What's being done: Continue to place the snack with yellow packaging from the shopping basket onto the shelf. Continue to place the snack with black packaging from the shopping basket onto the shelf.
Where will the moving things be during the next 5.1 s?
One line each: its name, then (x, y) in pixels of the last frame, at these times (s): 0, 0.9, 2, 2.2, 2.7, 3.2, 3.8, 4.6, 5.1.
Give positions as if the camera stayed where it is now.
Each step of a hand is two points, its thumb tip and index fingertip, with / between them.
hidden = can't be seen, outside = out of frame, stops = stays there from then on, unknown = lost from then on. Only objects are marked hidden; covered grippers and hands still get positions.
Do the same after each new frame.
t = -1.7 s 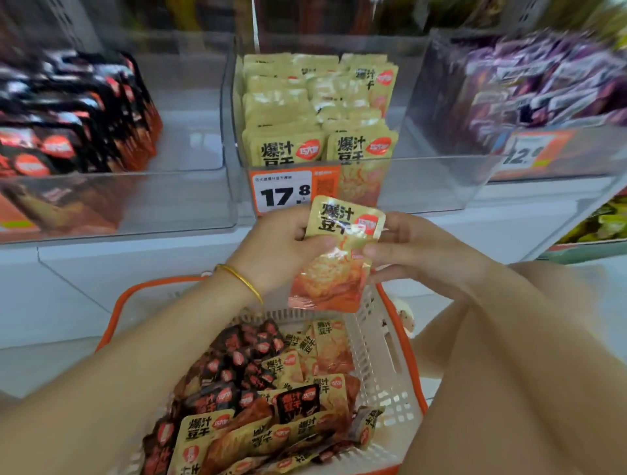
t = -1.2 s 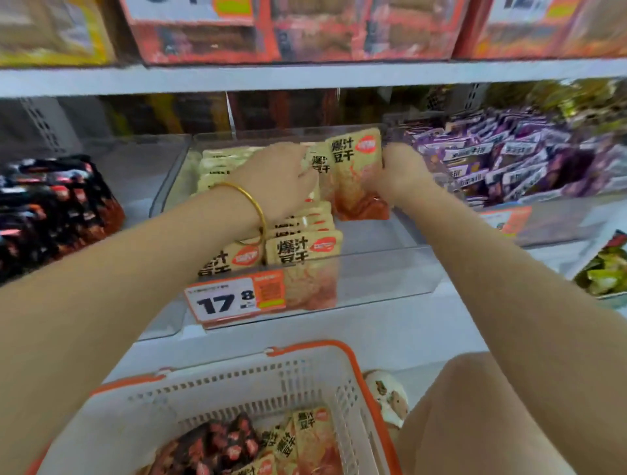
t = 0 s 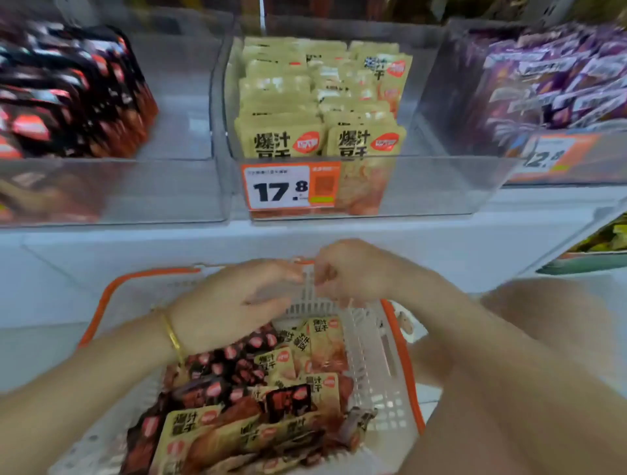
black dried tofu snack packet: (288, 404) (217, 317) (179, 77) (178, 77) (139, 122) (139, 122) (139, 122) hidden hidden
black dried tofu snack packet: hidden hidden hidden hidden hidden hidden (202, 366) (168, 75) (184, 80)
left hand: (304, 300)/(321, 280) (224, 286)/(219, 267) (54, 118)/(67, 107) (55, 117)/(68, 105) (117, 279)/(132, 268) (175, 316)/(182, 312) (168, 317)/(173, 309) (10, 78)/(28, 65) (37, 104)/(55, 94)
right hand: (316, 285)/(315, 284) (233, 291)/(230, 286) (182, 87)/(199, 74) (177, 80)/(201, 70) (189, 280)/(185, 277) (234, 374)/(233, 364) (199, 353)/(200, 356) (156, 65)/(169, 66) (187, 83)/(203, 68)

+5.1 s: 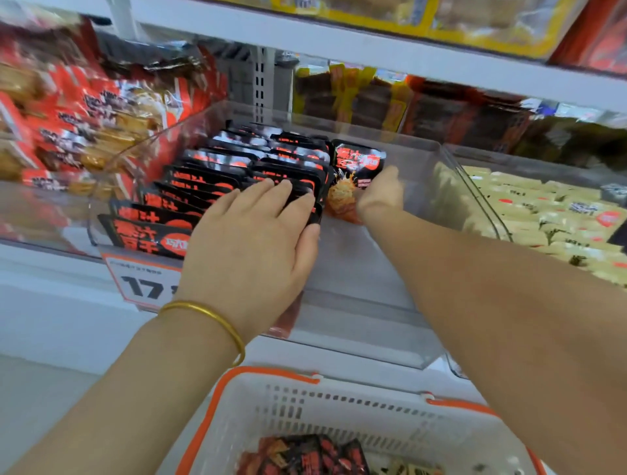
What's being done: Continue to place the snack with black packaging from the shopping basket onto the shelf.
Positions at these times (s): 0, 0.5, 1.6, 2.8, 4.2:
black dried tofu snack packet: (353, 181) (354, 181) (356, 242) hidden hidden
black dried tofu snack packet: hidden hidden outside (354, 183) (352, 252)
left hand: (308, 225)/(300, 205) (326, 241)/(321, 213) (305, 474)/(306, 432) (312, 220)/(300, 199) (290, 443)/(288, 423)
right hand: (365, 188)/(382, 177) (352, 177)/(384, 168) outside (357, 195)/(375, 188) outside

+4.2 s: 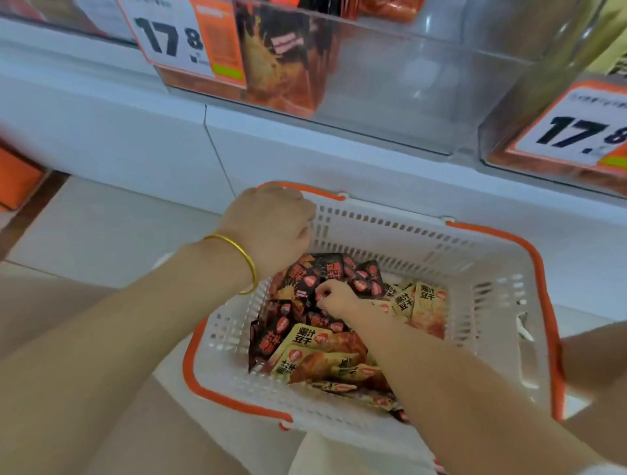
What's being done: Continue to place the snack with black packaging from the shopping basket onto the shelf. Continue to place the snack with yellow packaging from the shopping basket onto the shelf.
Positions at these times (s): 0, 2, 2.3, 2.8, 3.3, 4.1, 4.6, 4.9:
yellow dried tofu snack packet: hidden hidden hidden (390, 352) (460, 312) outside outside outside
left hand: (310, 214)/(311, 207) outside outside (403, 281)/(388, 275) (454, 304)/(439, 299) outside outside outside
right hand: (323, 301)/(321, 294) outside outside (411, 356)/(394, 330) (481, 281)/(479, 289) outside outside outside

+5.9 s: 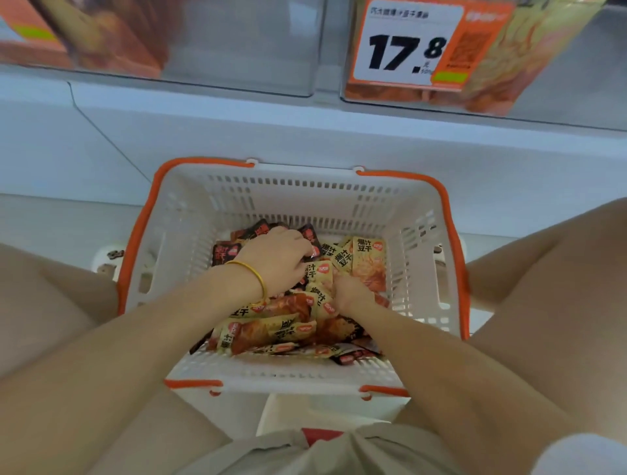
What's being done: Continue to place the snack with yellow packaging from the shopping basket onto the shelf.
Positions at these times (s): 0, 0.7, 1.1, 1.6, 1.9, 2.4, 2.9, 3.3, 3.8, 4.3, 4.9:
yellow dried tofu snack packet: (323, 304) (489, 145) outside outside outside outside outside outside outside hidden hidden
yellow dried tofu snack packet: hidden hidden hidden hidden hidden hidden (326, 302) (340, 245) outside outside outside
left hand: (306, 254)/(316, 244) (531, 82)/(560, 35) outside outside outside (375, 192)/(379, 185) (295, 238)/(297, 236) (334, 238)/(330, 210) outside outside outside
right hand: (340, 296)/(331, 284) (516, 145)/(516, 109) outside outside outside (425, 170)/(427, 175) (341, 292)/(337, 290) (362, 220)/(360, 221) outside outside outside

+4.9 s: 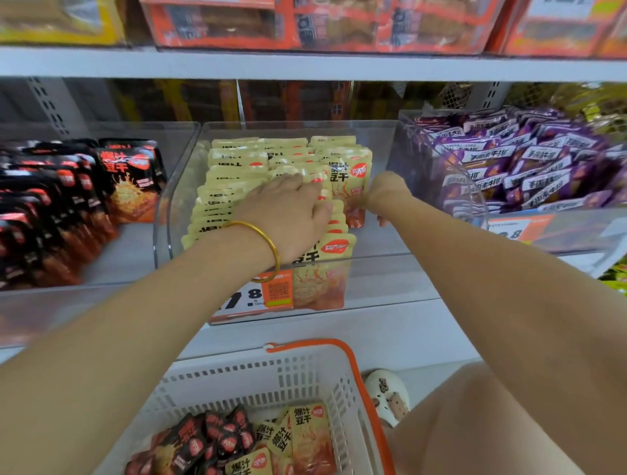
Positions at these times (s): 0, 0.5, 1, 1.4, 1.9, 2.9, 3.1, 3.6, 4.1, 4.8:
yellow dried tofu snack packet: hidden hidden hidden (226, 437) (336, 311) (354, 191) (353, 193) (351, 189) stops
yellow dried tofu snack packet: hidden hidden hidden hidden hidden hidden hidden outside outside (233, 447)
left hand: (328, 198)/(321, 176) (196, 451)/(206, 423) (168, 457)/(171, 448) (194, 452)/(194, 437) (268, 261)/(268, 241) (327, 201)/(319, 172) (329, 196)/(323, 172) (186, 440)/(199, 427) (194, 433)/(205, 423) (232, 408)/(227, 398)
right hand: (350, 200)/(370, 203) (252, 435)/(264, 431) outside (253, 434)/(251, 431) (324, 323)/(319, 298) (346, 208)/(354, 203) (356, 199)/(372, 187) (251, 435)/(254, 434) outside (244, 408)/(245, 412)

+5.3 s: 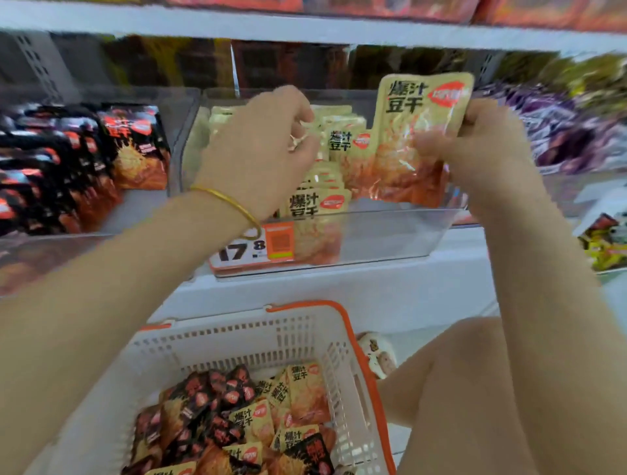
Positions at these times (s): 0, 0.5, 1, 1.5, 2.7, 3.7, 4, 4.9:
yellow dried tofu snack packet: (417, 139) (354, 163) (346, 160) (348, 153) (348, 153) hidden hidden hidden
yellow dried tofu snack packet: (252, 423) (252, 423) (252, 423) (252, 423) (253, 388) (356, 172) (352, 160) (345, 168)
left hand: (316, 130)/(310, 114) (330, 161)/(318, 138) (328, 162)/(319, 137) (280, 286)/(292, 262) (241, 366)/(239, 359) (332, 162)/(322, 140) (330, 163)/(322, 139) (268, 293)/(281, 278)
right hand: (413, 143)/(414, 133) (355, 164)/(371, 150) (341, 167)/(367, 159) (303, 273)/(315, 263) (256, 349)/(258, 352) (342, 182)/(362, 178) (340, 176)/(351, 174) (304, 264)/(313, 257)

